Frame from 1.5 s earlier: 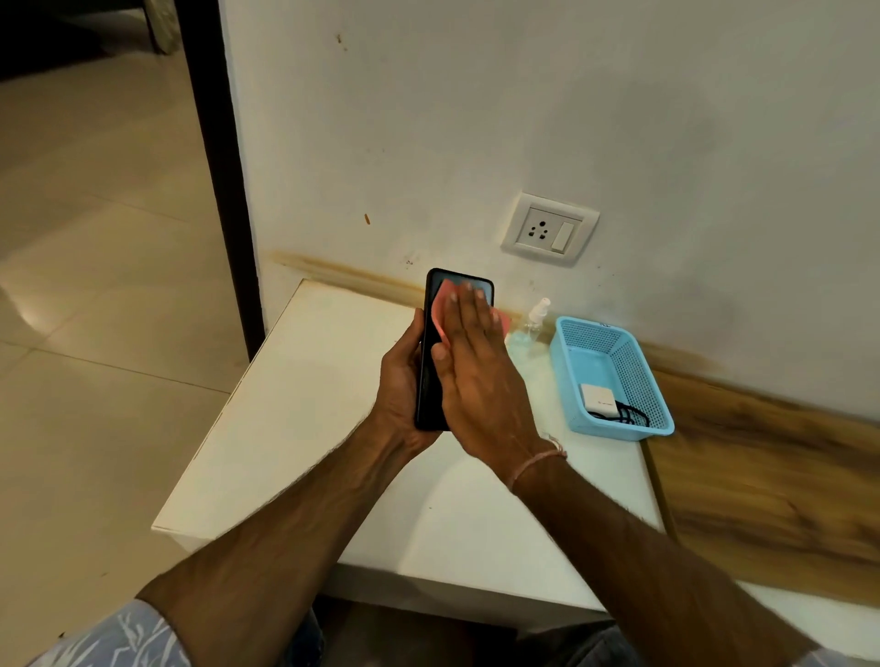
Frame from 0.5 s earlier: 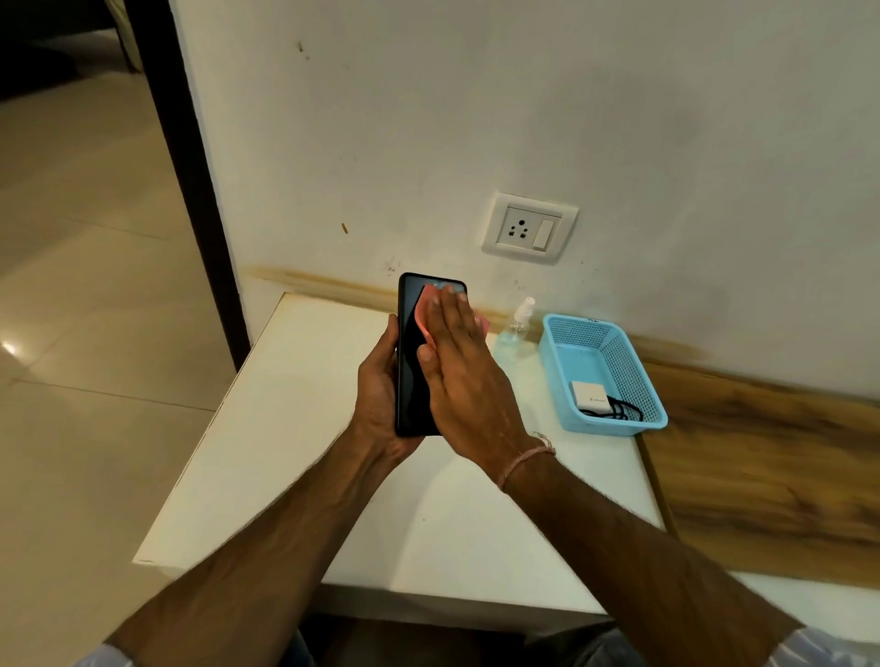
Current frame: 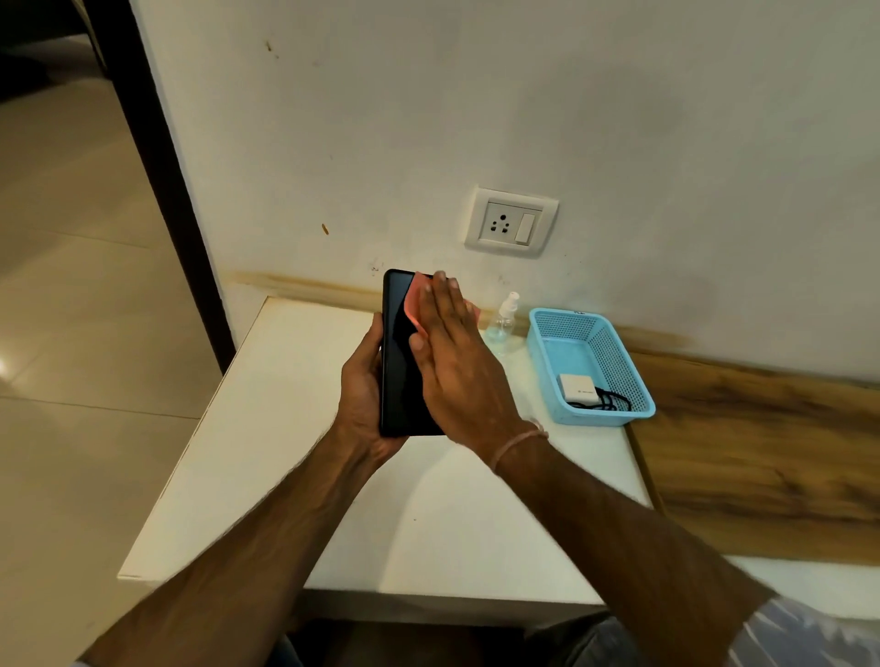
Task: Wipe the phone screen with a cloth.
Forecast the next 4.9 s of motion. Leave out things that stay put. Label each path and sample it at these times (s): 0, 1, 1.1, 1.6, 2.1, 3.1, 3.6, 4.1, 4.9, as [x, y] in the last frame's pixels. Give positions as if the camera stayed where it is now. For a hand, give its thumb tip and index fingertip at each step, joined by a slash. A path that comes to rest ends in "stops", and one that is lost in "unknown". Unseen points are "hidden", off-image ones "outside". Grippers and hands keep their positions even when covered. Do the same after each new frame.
black smartphone: [404, 355] [403, 359] [417, 311] [400, 358] [412, 354] [408, 371] [413, 345] [423, 306] [419, 363]
pink cleaning cloth: [422, 304] [410, 319] [408, 353] [413, 298] [421, 287] [415, 291] [420, 412] [409, 343] [427, 291]
left hand: [386, 319]/[429, 318] [390, 323]/[436, 320] [387, 320]/[437, 325] [391, 320]/[434, 316] [394, 317]/[434, 318] [396, 320]/[437, 318] [383, 313]/[440, 326] stops
right hand: [419, 330]/[431, 279] [406, 359]/[414, 306] [399, 390]/[402, 333] [406, 331]/[416, 280] [419, 316]/[424, 265] [405, 323]/[411, 270] [431, 436]/[414, 381] [404, 374]/[402, 319] [424, 317]/[429, 270]

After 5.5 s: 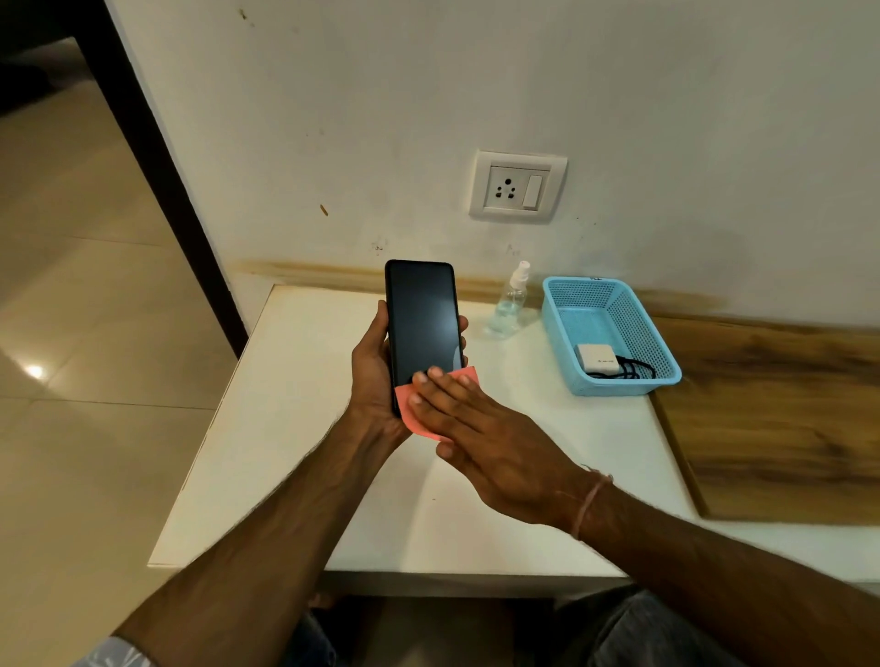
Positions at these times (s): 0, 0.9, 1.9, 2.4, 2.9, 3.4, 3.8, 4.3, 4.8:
black smartphone: [425, 334] [431, 343] [442, 368] [450, 359] [458, 350] [436, 361] [432, 375] [434, 377] [435, 382]
pink cleaning cloth: [426, 403] [491, 363] [505, 372] stops
left hand: [392, 306]/[452, 318] [397, 311]/[449, 318] [407, 337]/[423, 334] unknown
right hand: [437, 441]/[415, 389] [498, 381]/[487, 370] [470, 378]/[470, 365] unknown

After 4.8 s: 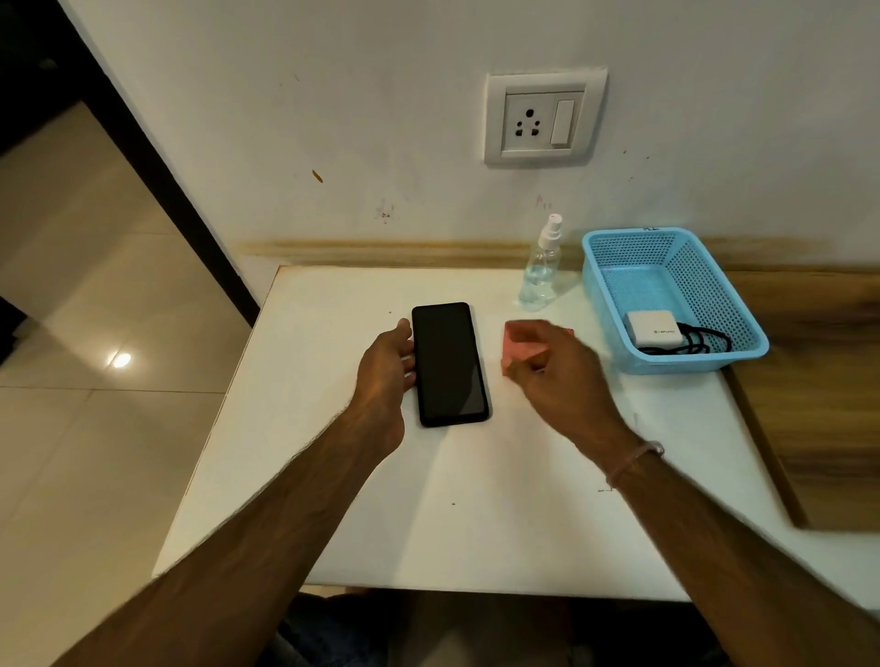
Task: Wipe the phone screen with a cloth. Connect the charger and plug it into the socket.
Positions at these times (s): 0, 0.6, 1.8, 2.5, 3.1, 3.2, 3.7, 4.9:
white charger with black cable: [655, 329] [654, 328] [572, 149] [539, 154] [418, 130] [409, 117] [549, 208] [541, 208]
left hand: [403, 323]/[421, 337] [402, 328]/[417, 336] [410, 328]/[413, 330] [554, 149]/[544, 162] [444, 80]/[465, 111] [433, 56]/[458, 93] [615, 218]/[593, 231] [592, 215]/[576, 228]
right hand: [507, 357]/[509, 321] [664, 354]/[654, 317] [555, 173]/[585, 144] [598, 225]/[609, 130] [638, 269]/[631, 287] [631, 305]/[622, 319] [603, 266]/[595, 275] [635, 309]/[608, 304]

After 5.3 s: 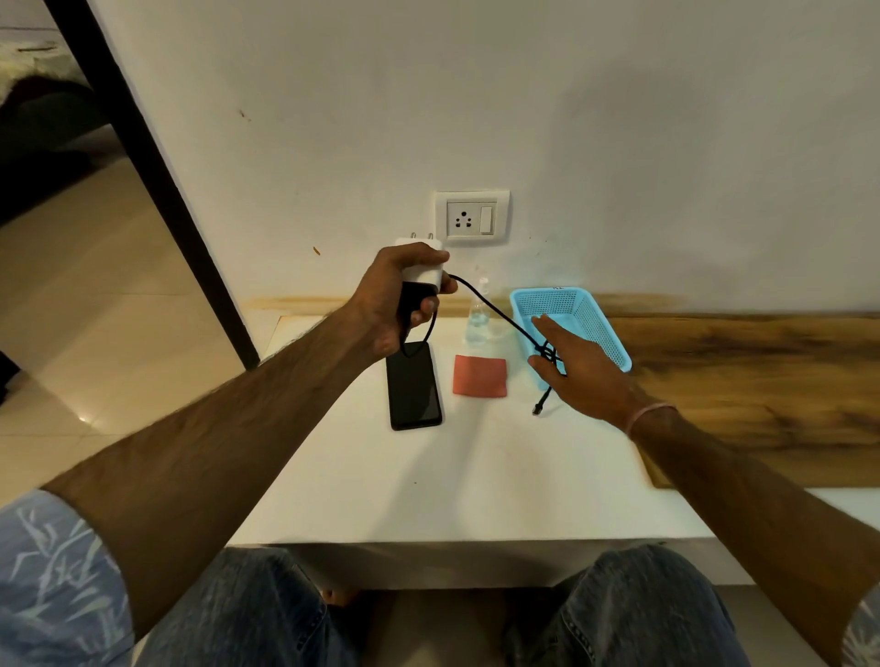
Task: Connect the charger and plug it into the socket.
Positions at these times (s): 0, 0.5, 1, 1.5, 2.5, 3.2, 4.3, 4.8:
white charger with black cable: [419, 265] [394, 267] [434, 277] [433, 326] [402, 328] [439, 336] [459, 332] [437, 353]
left hand: [442, 261]/[438, 272] [413, 259]/[411, 268] [453, 279]/[454, 293] [460, 329]/[448, 341] [433, 333]/[401, 337] [469, 333]/[447, 355] [491, 360]/[474, 336] [468, 376]/[451, 361]
right hand: [534, 362]/[537, 321] [565, 370]/[561, 374] [522, 353]/[515, 362] [503, 336]/[495, 343] [566, 310]/[544, 315] [515, 334]/[508, 336] [520, 329]/[530, 296] [517, 331]/[507, 332]

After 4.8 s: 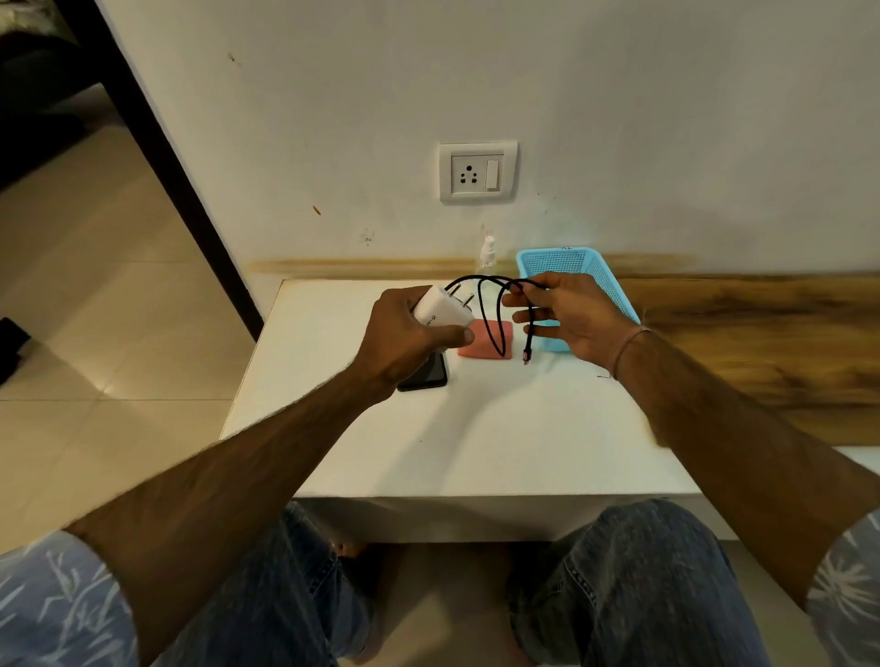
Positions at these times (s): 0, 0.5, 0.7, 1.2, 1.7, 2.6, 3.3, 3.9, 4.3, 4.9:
white charger with black cable: [441, 311] [460, 310] [458, 311] [445, 298] [414, 287] [391, 233] [458, 232] [467, 203] [468, 197] [471, 188]
left hand: [473, 333]/[455, 318] [481, 337]/[469, 322] [482, 344]/[469, 330] [471, 319]/[458, 306] [419, 299]/[406, 277] [410, 215]/[417, 228] [444, 231]/[462, 234] [459, 215]/[450, 203] [462, 209]/[452, 203] [458, 193]/[452, 199]
right hand: [523, 288]/[513, 290] [514, 312]/[499, 318] [510, 309]/[497, 311] [513, 294]/[503, 289] [563, 294]/[549, 284] [560, 326]/[560, 326] [461, 227]/[462, 236] [470, 196]/[480, 197] [472, 189]/[481, 193] [471, 176]/[485, 182]

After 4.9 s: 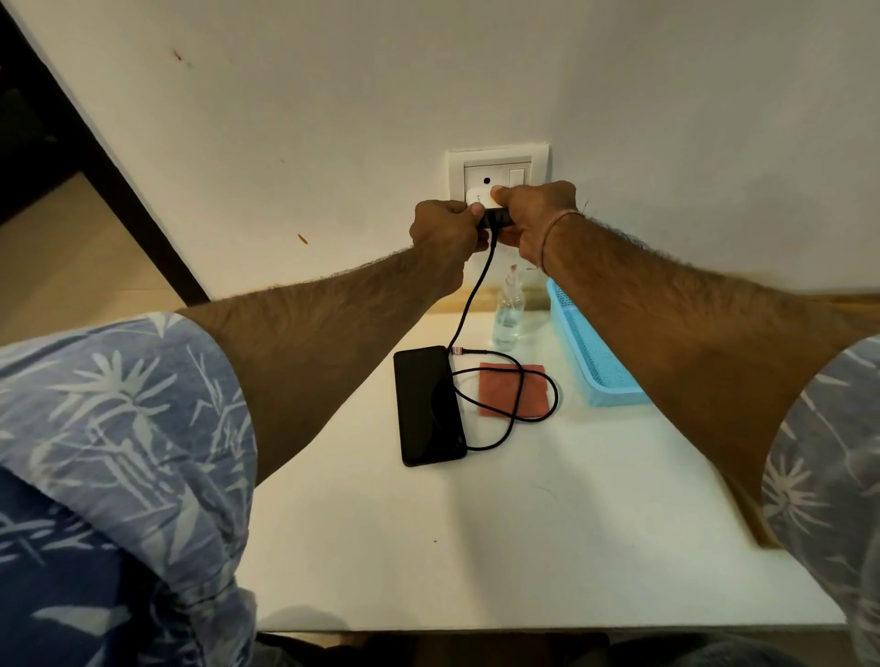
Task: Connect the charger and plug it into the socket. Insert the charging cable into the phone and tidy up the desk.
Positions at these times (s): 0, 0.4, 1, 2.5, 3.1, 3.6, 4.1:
black smartphone: [429, 404] [429, 404] [434, 413] [406, 364] stops
white charger with black cable: [490, 205] [491, 205] [492, 205] [477, 206] [469, 208] stops
left hand: [474, 213]/[467, 219] [446, 287]/[446, 278] [392, 421]/[448, 377] [431, 402]/[379, 348] stops
right hand: [490, 191]/[508, 197] [465, 174]/[480, 171] [453, 349]/[452, 328] [421, 337]/[425, 329] [408, 319]/[407, 315] [413, 321]/[417, 316] [416, 326]/[421, 322]

